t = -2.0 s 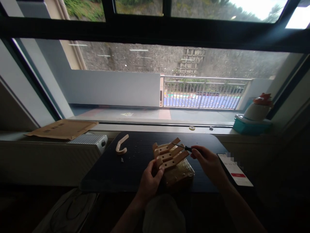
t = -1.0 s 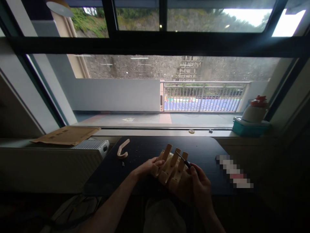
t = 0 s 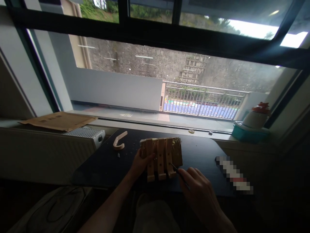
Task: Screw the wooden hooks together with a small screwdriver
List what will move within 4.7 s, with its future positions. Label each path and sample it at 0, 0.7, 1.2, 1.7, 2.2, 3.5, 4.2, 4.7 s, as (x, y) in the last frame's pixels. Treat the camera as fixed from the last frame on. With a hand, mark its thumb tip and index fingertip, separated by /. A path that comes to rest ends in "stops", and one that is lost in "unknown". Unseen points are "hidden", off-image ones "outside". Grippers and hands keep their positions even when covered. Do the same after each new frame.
small black-handled screwdriver: (178, 172) (177, 168) (173, 168) (176, 170) (174, 167) (173, 168) (174, 169) (176, 170)

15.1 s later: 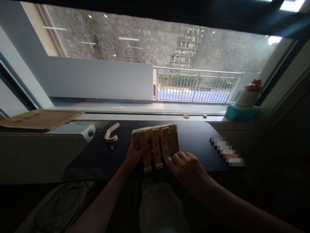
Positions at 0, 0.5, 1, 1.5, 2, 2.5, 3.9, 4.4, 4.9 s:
right hand: (175, 164)/(170, 161) (174, 158)/(171, 154) (175, 164)/(170, 165) (175, 160)/(173, 159) (175, 159)/(172, 159) (174, 162)/(172, 163) (174, 158)/(172, 156) (176, 161)/(171, 162) (176, 163)/(172, 161)

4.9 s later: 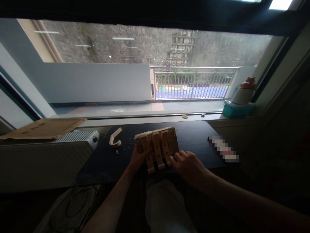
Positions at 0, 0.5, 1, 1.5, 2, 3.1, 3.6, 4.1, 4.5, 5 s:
right hand: (177, 163)/(172, 162) (174, 157)/(172, 155) (175, 160)/(172, 161) (174, 158)/(174, 156) (175, 160)/(173, 161) (175, 159)/(173, 156) (176, 159)/(174, 159) (178, 160)/(175, 160) (175, 157)/(175, 157) (177, 161)/(173, 161)

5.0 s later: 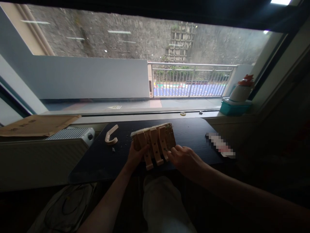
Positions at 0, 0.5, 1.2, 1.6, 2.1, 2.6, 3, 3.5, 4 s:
taped block with three wooden hooks: (154, 144) (154, 143) (154, 143) (155, 140) (159, 138) (155, 153) stops
small black-handled screwdriver: (169, 151) (170, 151) (174, 146) (166, 136) (156, 138) (146, 141) (145, 141) (144, 140) hidden
left hand: (148, 146)/(142, 140) (148, 145)/(141, 139) (149, 143)/(144, 139) (144, 131)/(143, 135) (164, 147)/(162, 139) (139, 153)/(138, 145) (146, 152)/(146, 146) stops
right hand: (175, 158)/(171, 159) (172, 155)/(172, 152) (173, 147)/(172, 148) (164, 137)/(166, 139) (157, 132)/(160, 135) (147, 143)/(147, 142) (149, 143)/(146, 141) (144, 143)/(145, 139) (142, 139)/(146, 138)

